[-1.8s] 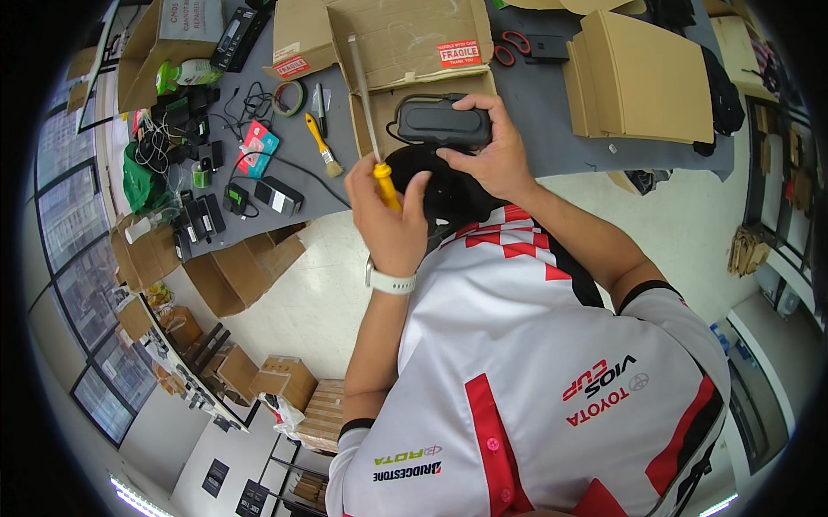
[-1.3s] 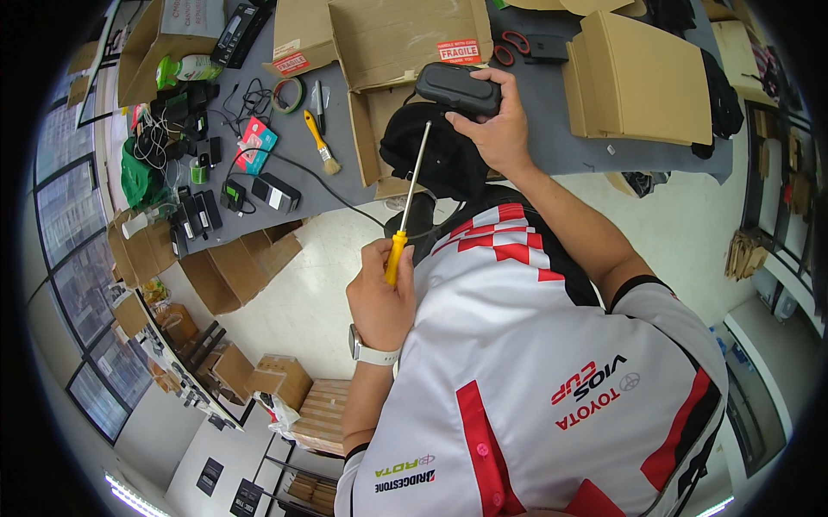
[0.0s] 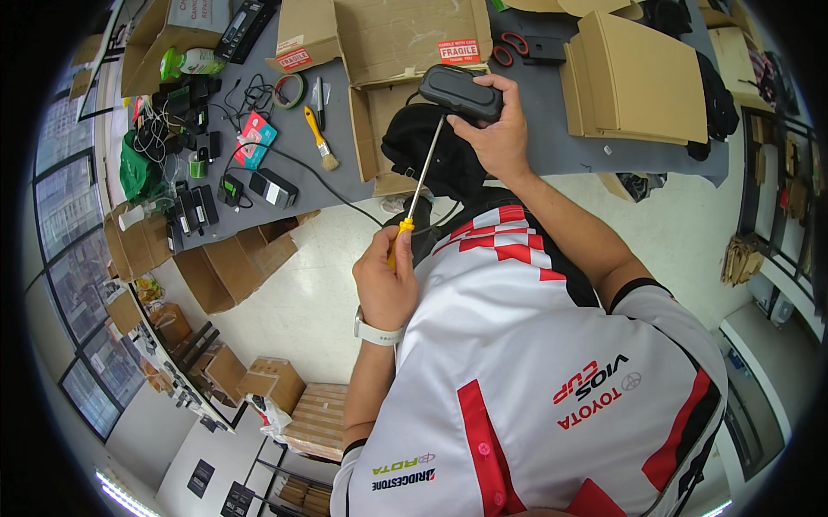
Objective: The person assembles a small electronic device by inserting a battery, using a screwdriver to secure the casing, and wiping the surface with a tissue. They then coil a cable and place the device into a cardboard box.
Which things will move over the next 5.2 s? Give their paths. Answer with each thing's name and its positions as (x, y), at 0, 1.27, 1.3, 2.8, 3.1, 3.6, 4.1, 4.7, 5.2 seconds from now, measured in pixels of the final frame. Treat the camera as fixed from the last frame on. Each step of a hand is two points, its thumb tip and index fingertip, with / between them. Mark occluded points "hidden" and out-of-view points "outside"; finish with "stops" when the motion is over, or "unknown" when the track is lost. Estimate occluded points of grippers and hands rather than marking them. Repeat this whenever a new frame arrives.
yellow-handled screwdriver: (411, 211) (404, 194) (404, 192) (405, 183) (415, 190) (417, 183) (417, 180) (412, 185) (341, 150)
black cap: (433, 153) (446, 146) (447, 145) (446, 140) (447, 141) (450, 143) (445, 141) (444, 141) (451, 157)
left hand: (406, 234)/(403, 235) (393, 227)/(386, 207) (392, 226)/(385, 206) (394, 214)/(380, 189) (405, 232)/(401, 199) (412, 215)/(398, 194) (411, 210)/(398, 194) (404, 200)/(399, 209) (370, 173)/(358, 178)
right hand: (452, 118)/(477, 82) (453, 117)/(472, 86) (454, 116)/(473, 86) (463, 116)/(487, 83) (463, 119)/(485, 86) (472, 119)/(490, 89) (468, 112)/(487, 82) (462, 114)/(477, 80) (479, 81)/(471, 78)

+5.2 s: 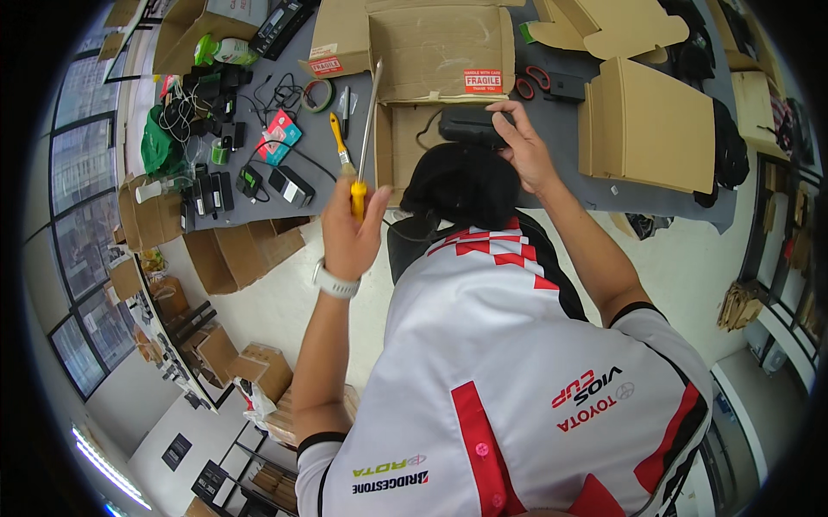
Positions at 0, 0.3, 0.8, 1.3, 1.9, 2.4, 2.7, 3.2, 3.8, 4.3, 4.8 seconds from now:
yellow-handled screwdriver: (361, 168) (403, 161) (387, 168) (361, 187) (352, 207) (356, 199) (353, 200) (365, 175) (371, 167) (379, 176) (387, 165)
black electronic device with green label: (474, 127) (452, 141) (450, 146) (422, 161) (398, 171) (403, 166) (398, 164) (409, 143) (410, 145) (429, 160) (430, 139)
black cap: (462, 185) (454, 202) (456, 203) (436, 216) (424, 217) (423, 216) (422, 215) (428, 199) (416, 204) (420, 224) (433, 203)
left hand: (386, 193)/(373, 196) (425, 177)/(416, 185) (417, 180)/(412, 186) (393, 201)/(387, 207) (382, 213)/(380, 218) (386, 207)/(380, 212) (381, 204)/(378, 214) (395, 182)/(388, 195) (390, 184)/(379, 192) (392, 201)/(378, 203) (407, 188)/(392, 193)
right hand: (497, 116)/(489, 111) (482, 124)/(466, 123) (476, 123)/(457, 129) (466, 126)/(462, 127) (421, 126)/(422, 116) (414, 128)/(412, 118) (418, 129)/(417, 122) (446, 177)/(447, 169) (430, 174)/(434, 168) (440, 188)/(463, 159) (445, 167)/(470, 132)

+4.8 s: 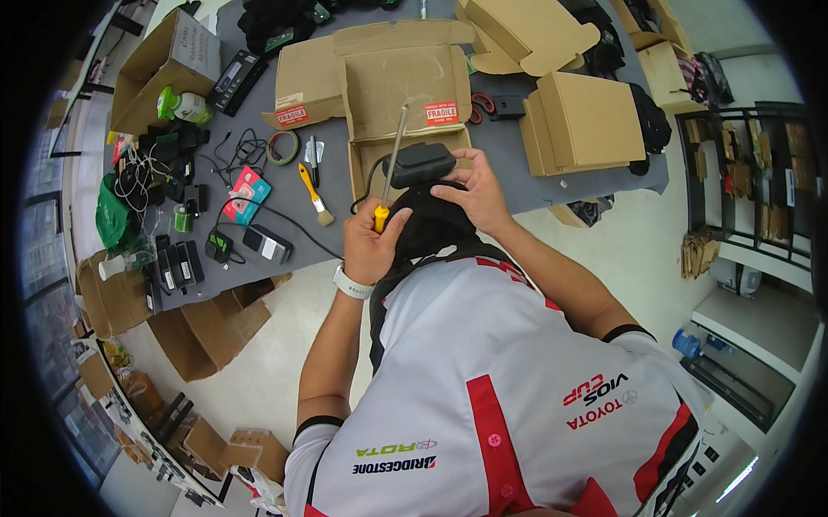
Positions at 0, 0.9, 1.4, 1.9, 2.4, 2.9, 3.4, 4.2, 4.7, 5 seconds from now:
yellow-handled screwdriver: (386, 194) (392, 204) (409, 247) (410, 247) (401, 254) (404, 247) (408, 245) (418, 240) (422, 240) (423, 235)
black electronic device with green label: (419, 165) (413, 145) (409, 148) (410, 151) (409, 151) (412, 153) (414, 154) (425, 152) (434, 146) (442, 148)
black cap: (431, 222) (417, 198) (410, 201) (408, 205) (408, 205) (416, 200) (420, 200) (427, 198) (432, 194) (442, 196)
left hand: (408, 211)/(393, 220) (376, 238)/(366, 211) (394, 290)/(378, 278) (396, 290)/(385, 285) (371, 284)/(395, 291) (386, 282)/(374, 273) (389, 277)/(386, 262) (391, 274)/(385, 255) (400, 268)/(395, 251) (400, 260)/(398, 252)
right hand: (435, 189)/(449, 156) (422, 173)/(413, 170) (422, 178)/(413, 172) (423, 180)/(417, 176) (424, 182)/(418, 174) (427, 182)/(423, 175) (430, 182)/(427, 174) (438, 181)/(437, 174) (448, 179)/(447, 170) (455, 179)/(455, 171)

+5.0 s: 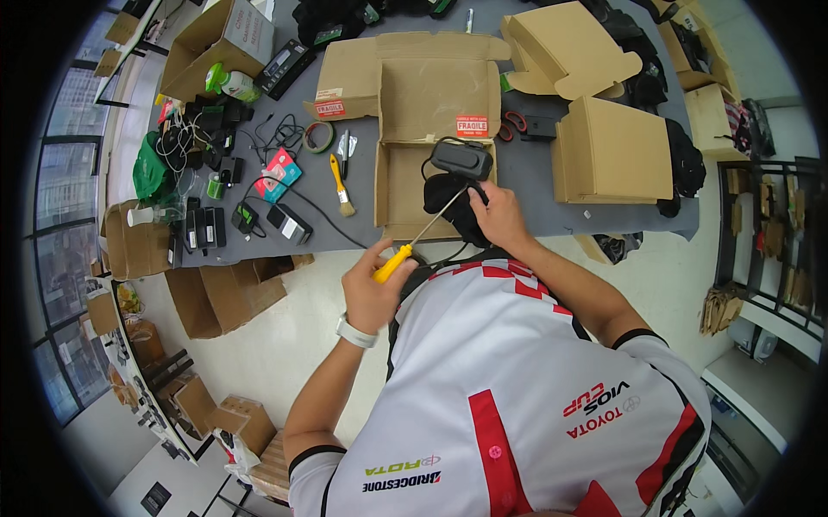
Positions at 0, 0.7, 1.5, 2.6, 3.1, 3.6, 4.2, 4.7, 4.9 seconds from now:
yellow-handled screwdriver: (418, 237) (427, 231) (434, 235) (362, 191) stops
black electronic device with green label: (462, 159) (470, 155) (476, 162) (415, 166) (380, 181) (397, 199) (415, 211) stops
black cap: (455, 206) (460, 202) (461, 203) (499, 194) (454, 201) (420, 249) (431, 254) stops
left hand: (402, 259)/(402, 252) (413, 257)/(404, 236) (421, 258)/(416, 247) (421, 188)/(401, 168) (374, 194)/(367, 185) (358, 195)/(381, 193) (381, 207)/(400, 208) stops
right hand: (471, 191)/(472, 183) (478, 187)/(479, 179) (482, 192)/(482, 183) (459, 209)/(442, 169) (413, 264)/(394, 229) (415, 190)/(409, 190) (429, 197)/(418, 198) stops

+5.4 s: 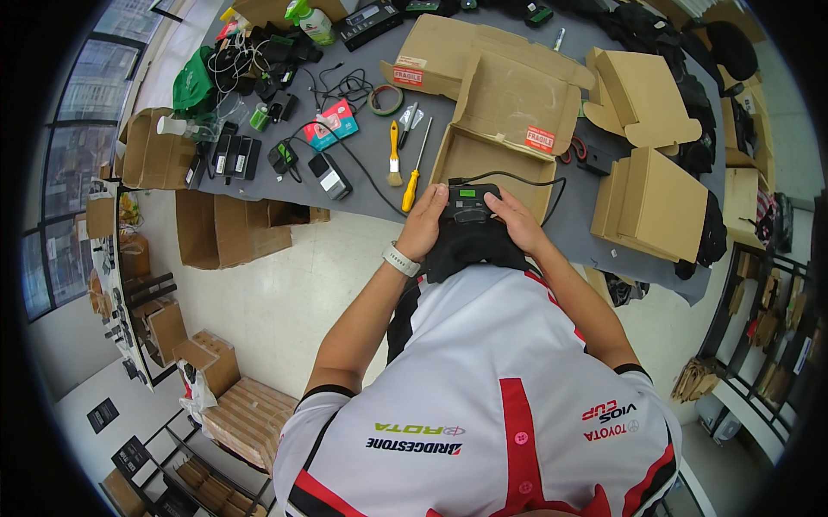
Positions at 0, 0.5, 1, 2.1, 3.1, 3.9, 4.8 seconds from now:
white tissue: hidden hidden hidden hidden hidden (369, 125) (471, 209)
red and teal wipes pack: (330, 125) (330, 125) (330, 125) (330, 125) (330, 125) (372, 131) (373, 129)
left hand: (442, 184)/(456, 196) (440, 185)/(455, 197) (441, 184)/(458, 194) (445, 186)/(461, 194) (330, 119)/(329, 117) (363, 118)/(360, 120) (466, 226)/(477, 216)

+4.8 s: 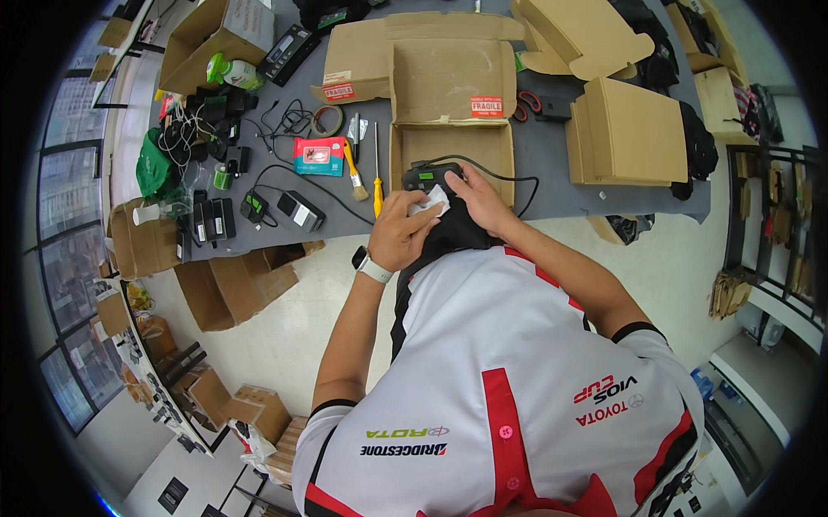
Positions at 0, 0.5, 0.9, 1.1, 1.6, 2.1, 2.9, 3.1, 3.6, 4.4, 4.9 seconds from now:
black electronic device with green label: (432, 180) (436, 181) (438, 175) (443, 174) (439, 173) (441, 163) (442, 171) stops
black cap: (453, 230) (457, 233) (455, 229) (456, 224) (467, 228) (462, 215) (461, 223) (474, 234) (450, 224) stops
white tissue: (433, 202) (446, 202) (436, 185) (426, 187) (452, 190) (429, 175) (438, 185) (441, 185) (394, 185) (378, 184) (403, 177)
left hand: (434, 220)/(441, 207) (438, 218)/(448, 211) (425, 202)/(430, 191) (429, 205)/(436, 192) (449, 207)/(451, 198) (434, 189)/(434, 180) (439, 198)/(441, 189) (462, 206)/(465, 199) (375, 176)/(383, 174) (388, 182)/(377, 175) (403, 190)/(399, 169)
right hand: (449, 173)/(440, 169) (454, 173)/(444, 170) (456, 173)/(448, 166) (462, 173)/(457, 162) (457, 174)/(451, 167) (464, 164)/(458, 154) (464, 168)/(459, 160) (459, 173)/(453, 167) (471, 162)/(460, 155) (474, 166)/(460, 157) (468, 169)/(457, 157)

